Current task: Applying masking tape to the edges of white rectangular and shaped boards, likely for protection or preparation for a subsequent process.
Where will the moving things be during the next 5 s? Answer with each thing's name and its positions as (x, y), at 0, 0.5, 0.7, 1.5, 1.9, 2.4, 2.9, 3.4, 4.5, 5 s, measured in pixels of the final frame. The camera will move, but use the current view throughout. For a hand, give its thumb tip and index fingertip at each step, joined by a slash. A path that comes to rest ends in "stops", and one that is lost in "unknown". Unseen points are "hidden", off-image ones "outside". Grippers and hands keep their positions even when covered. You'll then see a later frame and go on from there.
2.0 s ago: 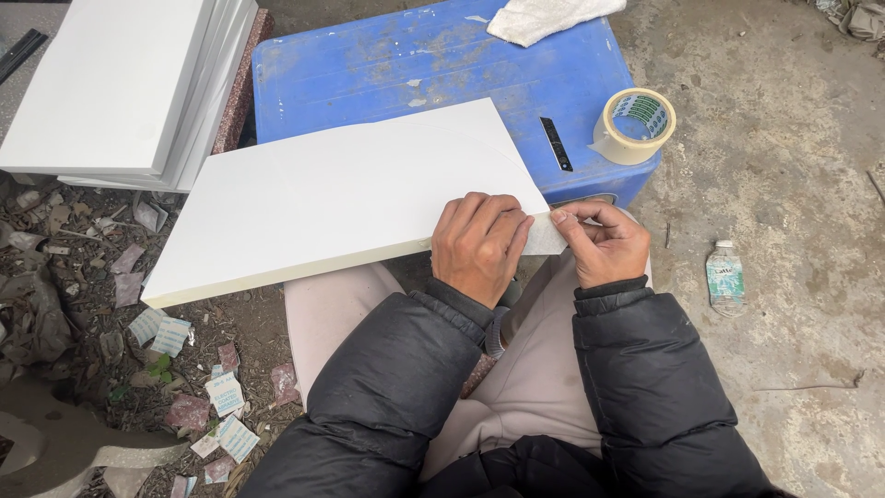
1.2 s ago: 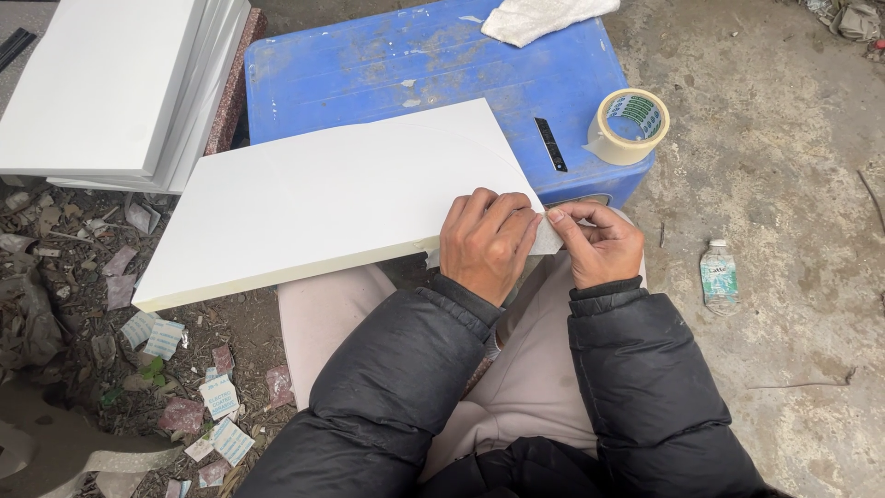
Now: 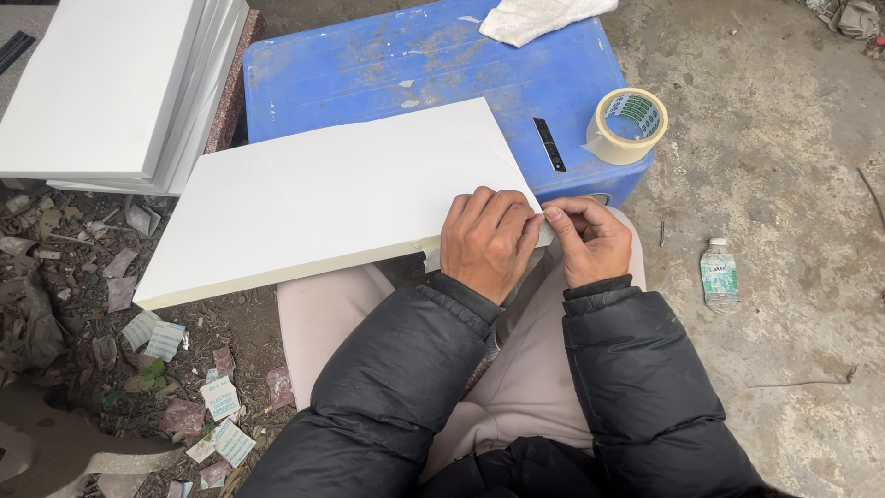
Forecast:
white angled board with taped edge: (346, 198) (347, 199) (348, 199) (347, 200) (347, 200) (351, 194) (349, 191) (340, 187) (419, 225) (395, 243)
left hand: (538, 216)/(531, 218) (535, 220)/(530, 218) (533, 225)/(530, 217) (530, 227)/(530, 215) (518, 230)/(522, 217) (406, 243)/(403, 243) (412, 250)/(407, 248) (215, 256)/(249, 275) (305, 341)/(292, 286) (322, 348)/(292, 294)
right hand: (551, 206)/(550, 203) (549, 208)/(547, 198) (550, 211)/(548, 195) (552, 210)/(545, 207) (552, 206)/(548, 201) (544, 147)/(501, 183) (481, 150)/(464, 159) (467, 161)/(453, 173) (403, 311)/(429, 257) (394, 316)/(417, 254)

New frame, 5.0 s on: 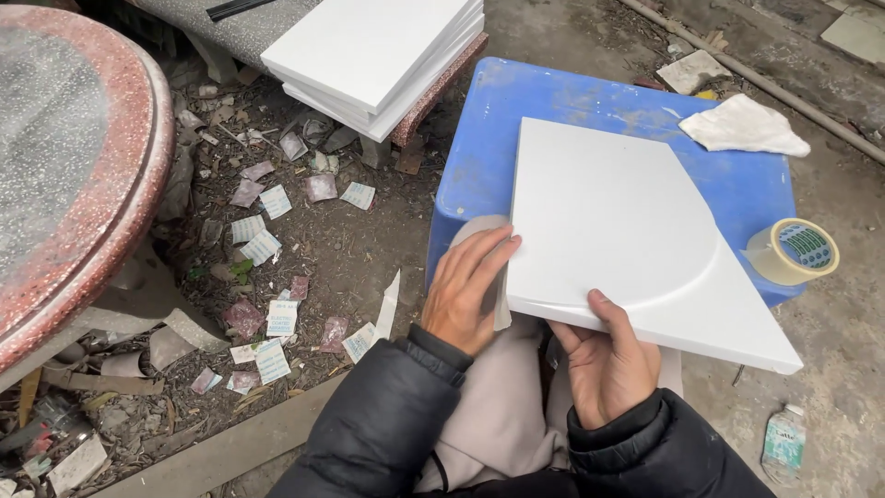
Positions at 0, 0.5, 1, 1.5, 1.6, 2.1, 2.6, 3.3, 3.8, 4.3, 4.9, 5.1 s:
white angled board with taped edge: (622, 242) (626, 239) (617, 235) (616, 231) (617, 231) (617, 231) (619, 231) (621, 228) stops
left hand: (509, 297)/(516, 243) (523, 297)/(531, 247) (499, 282)/(507, 277) (503, 282)/(504, 279) (503, 284)/(504, 279) (505, 313)/(510, 282) (504, 300)/(512, 289) (513, 298)/(514, 293) (523, 300)/(518, 293) stops
right hand: (594, 298)/(615, 263) (507, 353)/(499, 335) (480, 324)/(508, 318) (513, 305)/(514, 314) (516, 305)/(517, 311) (515, 315)/(518, 314) (520, 311)/(521, 312) (529, 308)/(532, 319) (530, 305)/(532, 321) (534, 310)/(534, 321) (536, 305)/(538, 317) (535, 305)/(542, 318)

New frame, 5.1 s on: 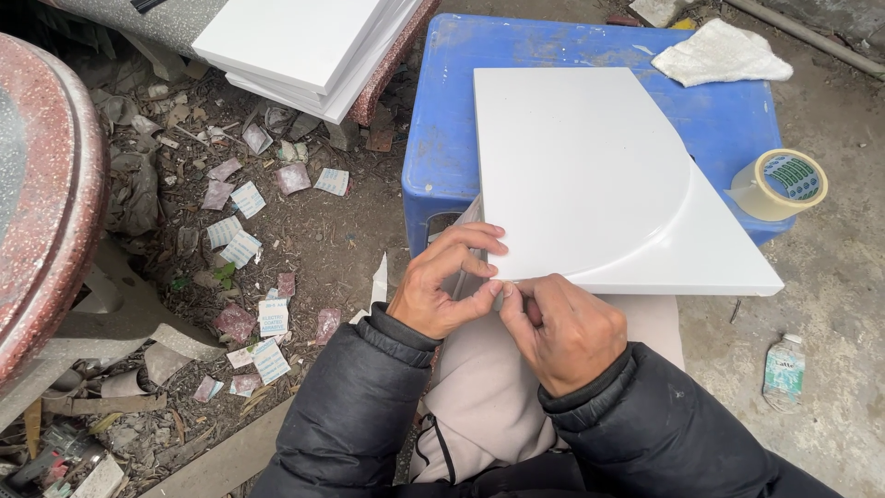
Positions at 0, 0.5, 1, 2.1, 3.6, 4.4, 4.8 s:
white angled board with taped edge: (590, 185) (589, 184) (586, 186) (587, 187) (598, 161) (702, 126) (687, 146)
left hand: (505, 283)/(497, 278) (499, 281)/(484, 277) (507, 289)/(497, 270) (484, 290)/(465, 281) (533, 290)/(511, 233) (785, 258)/(761, 205) outside
right hand: (513, 283)/(522, 295) (663, 209)/(670, 234) (722, 230)/(698, 242) (719, 235)/(707, 262) (721, 248)/(713, 228) (667, 272)/(646, 255) (675, 281)/(653, 268)

